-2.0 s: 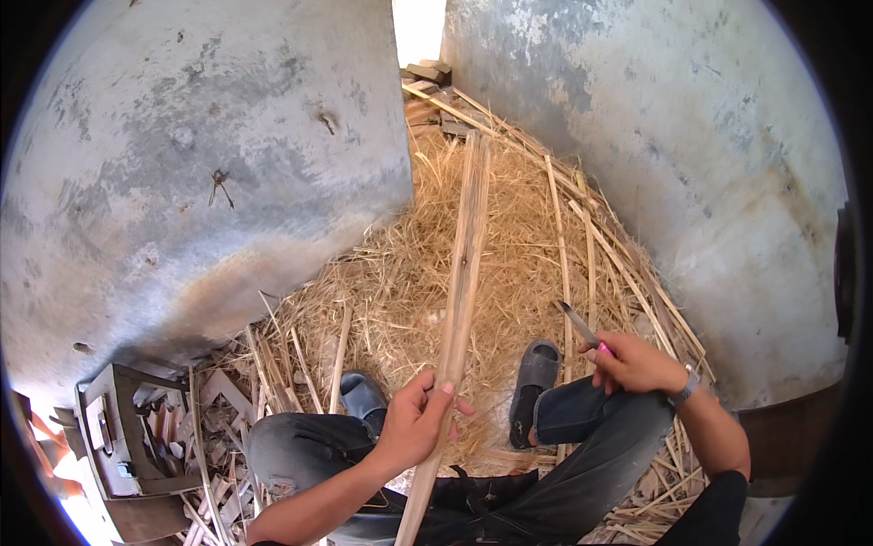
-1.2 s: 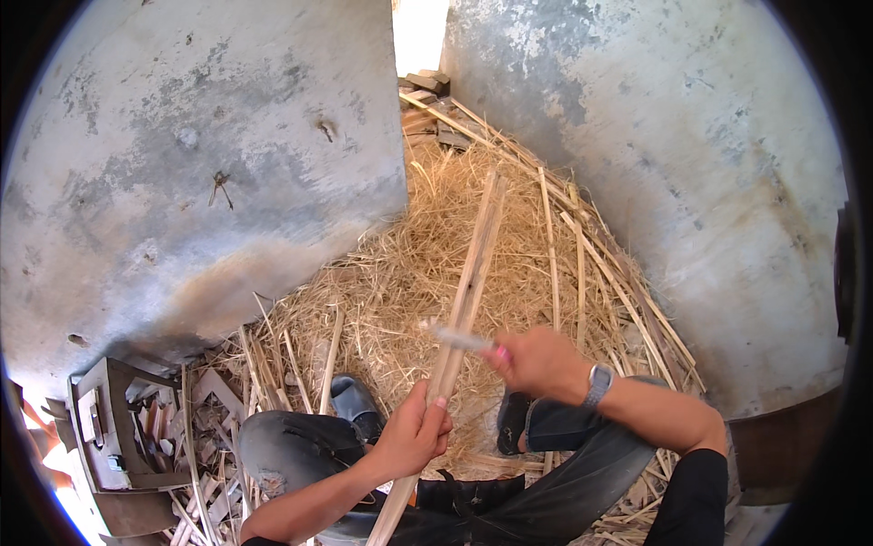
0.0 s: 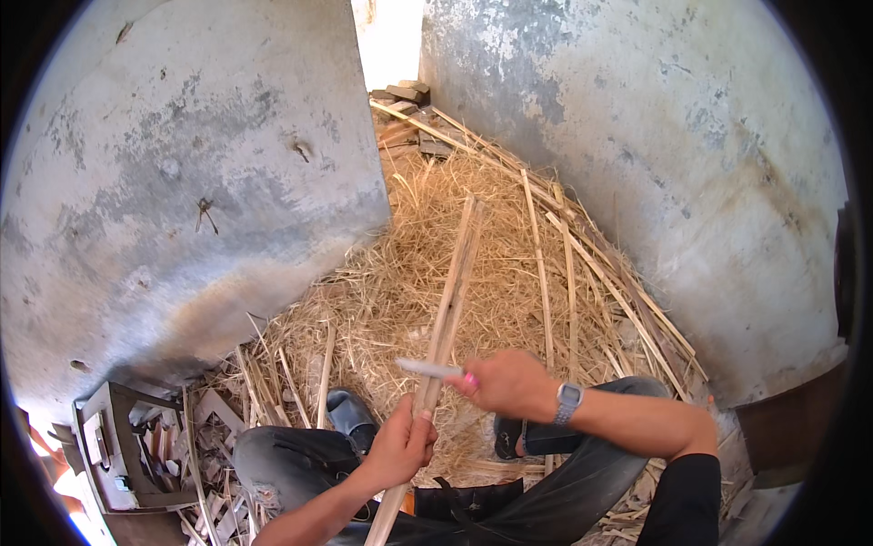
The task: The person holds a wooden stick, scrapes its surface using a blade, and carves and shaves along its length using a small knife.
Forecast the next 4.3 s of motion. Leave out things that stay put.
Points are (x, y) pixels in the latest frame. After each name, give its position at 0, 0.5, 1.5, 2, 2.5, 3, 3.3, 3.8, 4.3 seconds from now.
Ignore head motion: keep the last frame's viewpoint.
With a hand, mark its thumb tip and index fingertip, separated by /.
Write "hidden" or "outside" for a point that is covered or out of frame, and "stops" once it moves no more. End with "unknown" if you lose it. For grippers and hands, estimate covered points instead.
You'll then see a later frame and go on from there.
long flat wooden stick: (435, 369) (435, 367) (442, 346) (425, 352) (425, 349) (429, 356) (443, 353) (443, 367) (440, 364)
small knife with pink handle: (453, 374) (492, 282) (476, 320) (442, 373) (444, 364) (442, 387) (447, 369) (526, 241) (585, 225)
left hand: (430, 415)/(429, 418) (427, 418)/(423, 417) (429, 401)/(426, 369) (418, 397)/(425, 373) (416, 394)/(424, 372) (422, 402)/(425, 373) (428, 411)/(433, 382) (421, 421)/(430, 392) (413, 411)/(436, 402)
right hand: (457, 365)/(487, 368) (481, 307)/(510, 321) (472, 328)/(500, 340) (444, 369)/(478, 369) (436, 376)/(469, 373) (443, 375)/(476, 375) (453, 357)/(484, 362) (515, 268)/(534, 292) (588, 226)/(597, 264)

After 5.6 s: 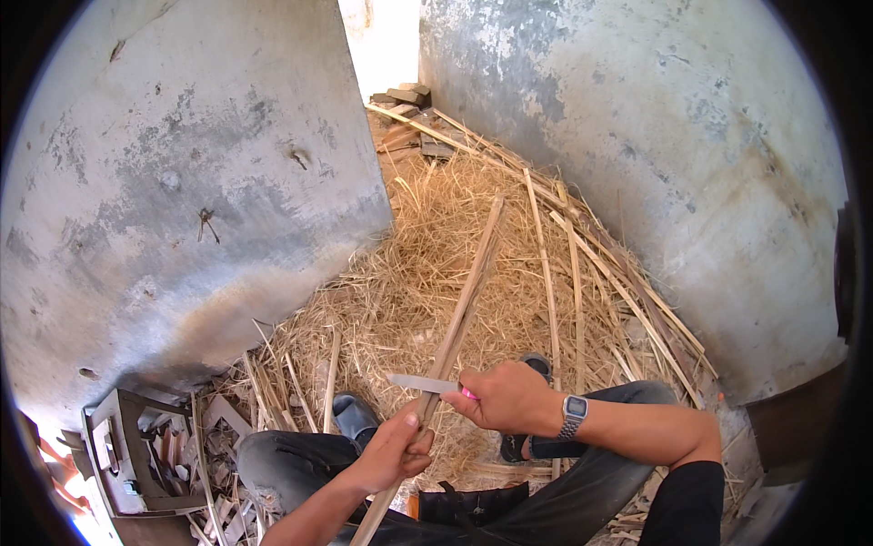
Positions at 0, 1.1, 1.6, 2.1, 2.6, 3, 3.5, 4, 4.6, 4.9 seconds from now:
long flat wooden stick: (442, 366) (469, 364) (478, 371) (465, 368) (460, 367) (429, 357) (424, 353) (446, 348) (402, 345) (447, 346)
small knife with pink handle: (450, 388) (611, 240) (607, 233) (582, 253) (568, 257) (537, 291) (551, 258) (506, 273) (530, 267) (518, 270)
left hand: (413, 409)/(442, 397) (412, 429)/(454, 421) (424, 432)/(457, 425) (417, 425)/(451, 416) (418, 423)/(449, 415) (402, 404)/(431, 395) (398, 400)/(427, 390) (411, 404)/(439, 394) (381, 388)/(410, 377) (420, 401)/(446, 389)
right hand: (463, 368)/(485, 367) (582, 238)/(582, 239) (582, 225)/(585, 229) (546, 265)/(560, 218) (528, 267)/(539, 245) (513, 309)/(520, 305) (523, 290)/(531, 237) (507, 280)/(498, 271) (500, 295)/(497, 257) (483, 288)/(496, 266)

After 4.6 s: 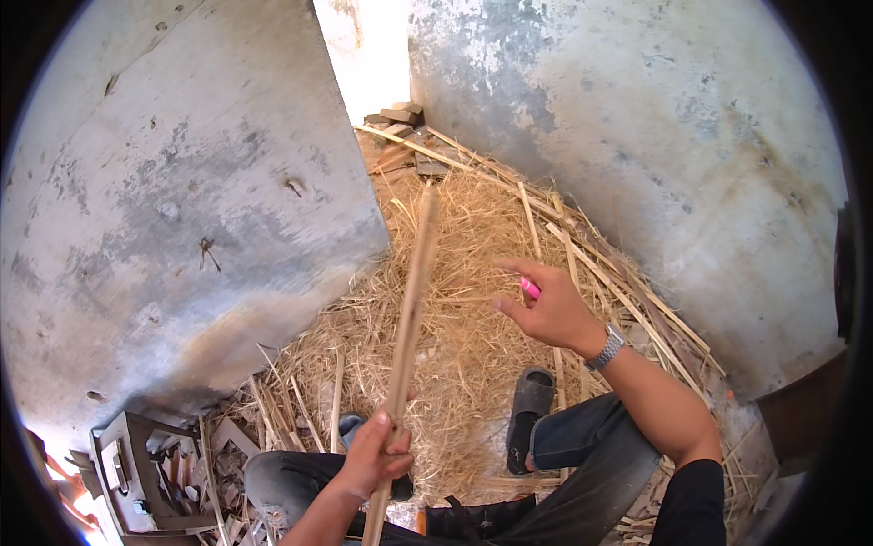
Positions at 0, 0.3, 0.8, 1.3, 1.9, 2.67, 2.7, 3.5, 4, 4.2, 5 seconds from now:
long flat wooden stick: (402, 366) (446, 365) (393, 367) (448, 363) (442, 365) (445, 358) (445, 359) (414, 363) (439, 363) (444, 366) (456, 364)
small knife with pink handle: (525, 284) (513, 288) (505, 329) (514, 288) (494, 296) (507, 286) (506, 287) (471, 340) (496, 306) (491, 319) (522, 243)
left hand: (383, 408)/(412, 396) (420, 420)/(448, 407) (383, 401)/(411, 387) (419, 421)/(449, 406) (414, 418)/(444, 405) (416, 418)/(446, 402) (417, 419)/(446, 402) (399, 407)/(428, 393) (408, 418)/(443, 408) (409, 421)/(445, 411) (411, 430)/(450, 419)
right hand: (496, 313)/(492, 276) (479, 308)/(491, 285) (477, 362)/(489, 350) (478, 307)/(482, 266) (467, 316)/(475, 302) (475, 309)/(477, 278) (474, 311)/(476, 278) (466, 350)/(470, 337) (477, 315)/(472, 289) (486, 317)/(477, 305) (529, 252)/(531, 272)

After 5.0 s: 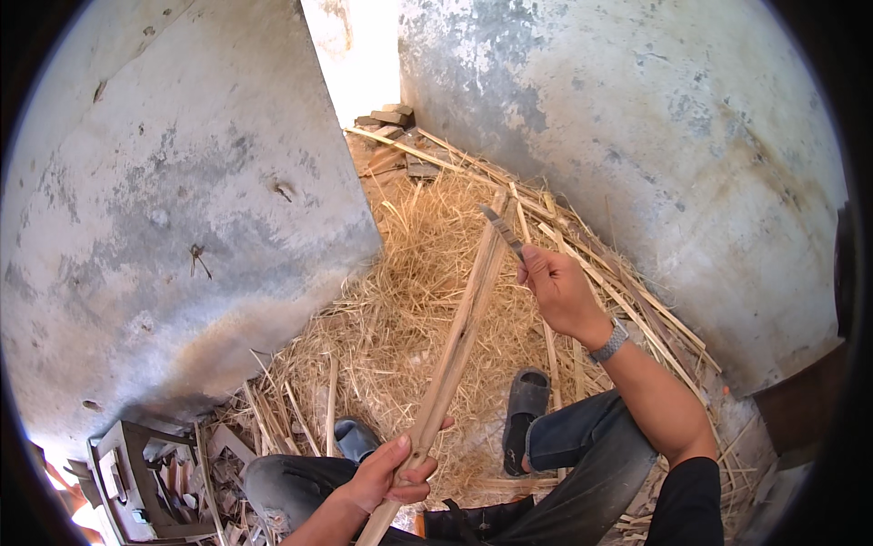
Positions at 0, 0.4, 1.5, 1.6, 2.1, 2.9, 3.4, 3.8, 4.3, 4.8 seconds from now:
long flat wooden stick: (450, 369) (462, 371) (428, 365) (368, 365) (445, 369) (394, 359) (445, 365) (448, 365) (450, 362) (463, 373)
small knife with pink handle: (516, 246) (522, 251) (493, 339) (480, 370) (509, 288) (473, 344) (506, 305) (487, 318) (535, 252) (543, 250)
left hand: (406, 436)/(446, 424) (411, 443)/(452, 435) (384, 418)/(418, 407) (359, 402)/(389, 389) (417, 432)/(438, 411) (380, 407)/(400, 389) (417, 429)/(438, 408) (417, 427)/(436, 409) (411, 429)/(440, 413) (424, 439)/(451, 421)
right hand: (522, 255)/(525, 275) (531, 253)/(542, 275) (500, 335)/(518, 351) (493, 356)/(508, 371) (479, 315)/(490, 310) (466, 369)/(472, 358) (481, 325)/(487, 302) (476, 330)/(480, 319) (503, 270)/(516, 251) (520, 255)/(522, 258)

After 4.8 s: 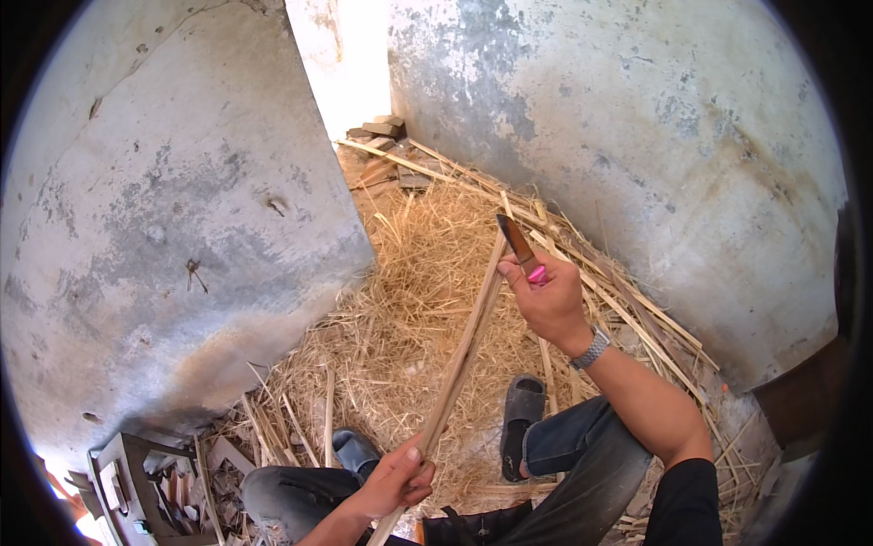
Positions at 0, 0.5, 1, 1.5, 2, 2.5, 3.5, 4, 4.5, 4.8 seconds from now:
long flat wooden stick: (453, 382) (454, 382) (462, 380) (465, 380) (446, 377) (446, 391) (443, 386) (449, 385) (428, 385) (424, 385)
small knife with pink handle: (527, 259) (576, 237) (547, 252) (539, 248) (497, 309) (499, 293) (549, 253) (519, 310) (488, 356) (496, 340)
left hand: (416, 447)/(443, 429) (416, 454)/(438, 434) (426, 462)/(431, 428) (424, 461)/(432, 428) (405, 450)/(436, 436) (402, 454)/(436, 449) (399, 453)/(433, 447) (416, 453)/(428, 434) (405, 444)/(420, 427) (398, 438)/(423, 424)
right hand: (504, 265)/(507, 267) (548, 237)/(554, 238) (518, 265)/(522, 273) (525, 257)/(538, 281) (498, 311)/(515, 317) (496, 314)/(517, 322) (540, 265)/(550, 279) (483, 337)/(491, 316) (472, 366)/(475, 351) (455, 374)/(472, 341)

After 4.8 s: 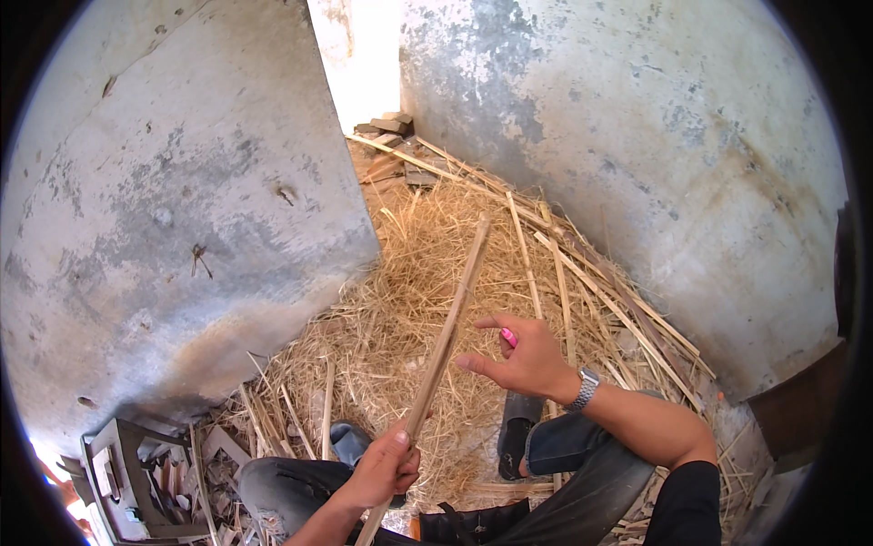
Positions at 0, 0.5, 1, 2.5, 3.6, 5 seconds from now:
long flat wooden stick: (431, 377) (441, 374) (443, 367) (446, 346) (437, 348) (448, 354)
small knife with pink handle: (505, 333) (513, 317) (522, 269) (448, 361) (470, 342) (481, 284)
left hand: (403, 429)/(428, 416) (410, 432)/(429, 418) (406, 431)/(436, 416) (421, 393)/(432, 362) (435, 395)/(426, 355) (450, 415)/(435, 367)
right hand: (463, 365)/(480, 334) (484, 330)/(489, 334) (527, 284)/(521, 301) (459, 356)/(477, 367) (447, 370)/(453, 358) (483, 293)/(490, 309)

